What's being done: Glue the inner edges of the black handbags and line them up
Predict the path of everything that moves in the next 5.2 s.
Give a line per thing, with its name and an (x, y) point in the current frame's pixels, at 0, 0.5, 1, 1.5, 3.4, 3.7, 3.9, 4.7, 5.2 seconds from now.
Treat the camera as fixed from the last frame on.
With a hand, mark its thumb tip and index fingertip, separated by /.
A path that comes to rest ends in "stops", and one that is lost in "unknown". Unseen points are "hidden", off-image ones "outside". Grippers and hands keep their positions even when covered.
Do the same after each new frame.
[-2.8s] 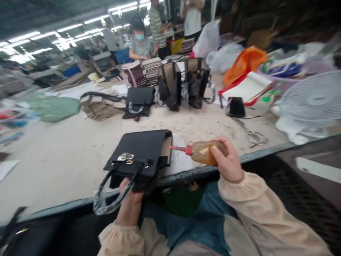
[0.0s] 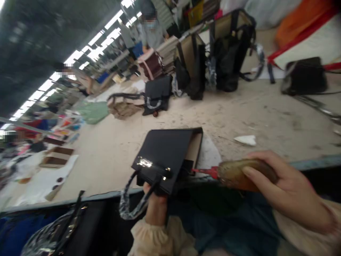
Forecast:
amber glue bottle with red nozzle: (242, 175) (245, 177) (244, 174) (244, 172) (242, 168) (242, 166) (240, 162) (238, 161) (236, 149)
left hand: (155, 177)/(158, 170) (148, 174)/(152, 165) (150, 175)/(153, 168) (150, 175)/(154, 171) (150, 175)/(155, 171) (151, 174)/(155, 170) (152, 175)/(154, 169) stops
right hand: (250, 172)/(248, 164) (248, 172)/(246, 165) (245, 171)/(244, 166) (246, 170)/(245, 163) (243, 166)/(242, 160) (244, 163)/(242, 158) (243, 159)/(242, 154) (242, 157)/(242, 152) (239, 145)/(240, 141)

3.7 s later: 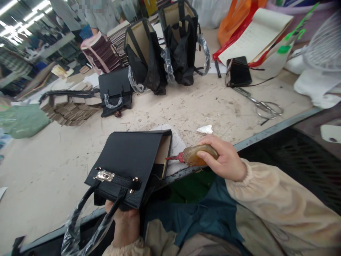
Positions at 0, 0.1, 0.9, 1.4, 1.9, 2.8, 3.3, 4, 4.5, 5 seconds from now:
black handbag with metal clasp: (128, 165) (128, 166) (126, 167) (126, 167) (126, 167) (125, 167) (125, 168) (94, 195) (108, 168) (112, 161)
amber glue bottle with red nozzle: (198, 156) (196, 152) (196, 151) (194, 139) (195, 147) (193, 142) (193, 140) (185, 167) (185, 169) (181, 173)
left hand: (113, 187)/(117, 180) (114, 187)/(117, 179) (110, 187)/(117, 179) (112, 186)/(116, 176) (113, 186)/(114, 176) (113, 186)/(116, 176) (113, 187)/(116, 180) (55, 207)/(61, 193) (77, 160)/(78, 160) (86, 151)/(93, 147)
right hand: (199, 153)/(198, 148) (198, 149)/(198, 144) (198, 147)/(198, 142) (196, 135)/(196, 131) (196, 140)/(196, 136) (195, 135)/(195, 132) (194, 136)/(194, 132) (187, 163)/(185, 158) (185, 166)/(183, 162) (182, 171)/(179, 168)

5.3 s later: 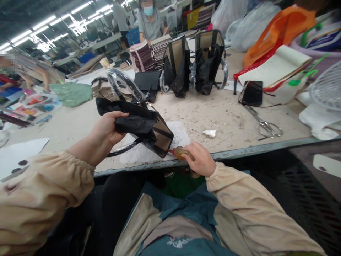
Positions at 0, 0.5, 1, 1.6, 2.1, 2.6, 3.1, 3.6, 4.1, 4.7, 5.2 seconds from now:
black handbag with metal clasp: (141, 128) (143, 128) (143, 126) (144, 125) (144, 125) (144, 126) (144, 125) (146, 126) (148, 125) (152, 123) (153, 122)
amber glue bottle with red nozzle: (182, 154) (179, 156) (181, 151) (179, 156) (185, 145) (186, 147) (187, 146) (185, 150) (185, 142) (184, 144) (185, 141)
left hand: (128, 115)/(132, 115) (131, 114)/(131, 109) (134, 112)/(132, 106) (134, 111)/(133, 106) (135, 111)/(134, 105) (135, 111)/(134, 105) (135, 112)/(134, 106) (135, 111)/(135, 104) (140, 107)/(138, 100) (144, 106)/(143, 100) (143, 105)/(143, 99)
right hand: (183, 155)/(182, 152) (182, 159)/(180, 157) (184, 155)/(182, 154) (182, 158)/(180, 156) (188, 149)/(186, 146) (188, 148)/(187, 145) (190, 148)/(189, 145) (187, 150)/(185, 147) (189, 146)/(187, 143) (187, 148)/(186, 146) (189, 145)/(187, 143)

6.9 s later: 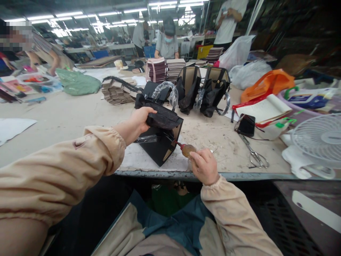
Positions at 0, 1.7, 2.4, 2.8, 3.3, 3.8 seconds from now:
amber glue bottle with red nozzle: (189, 151) (192, 149) (193, 151) (194, 154) (198, 146) (204, 140)
right hand: (193, 157)/(189, 154) (195, 152)/(195, 149) (196, 151)/(196, 149) (196, 152)/(196, 150) (203, 145)/(204, 143) (209, 139)/(212, 136)

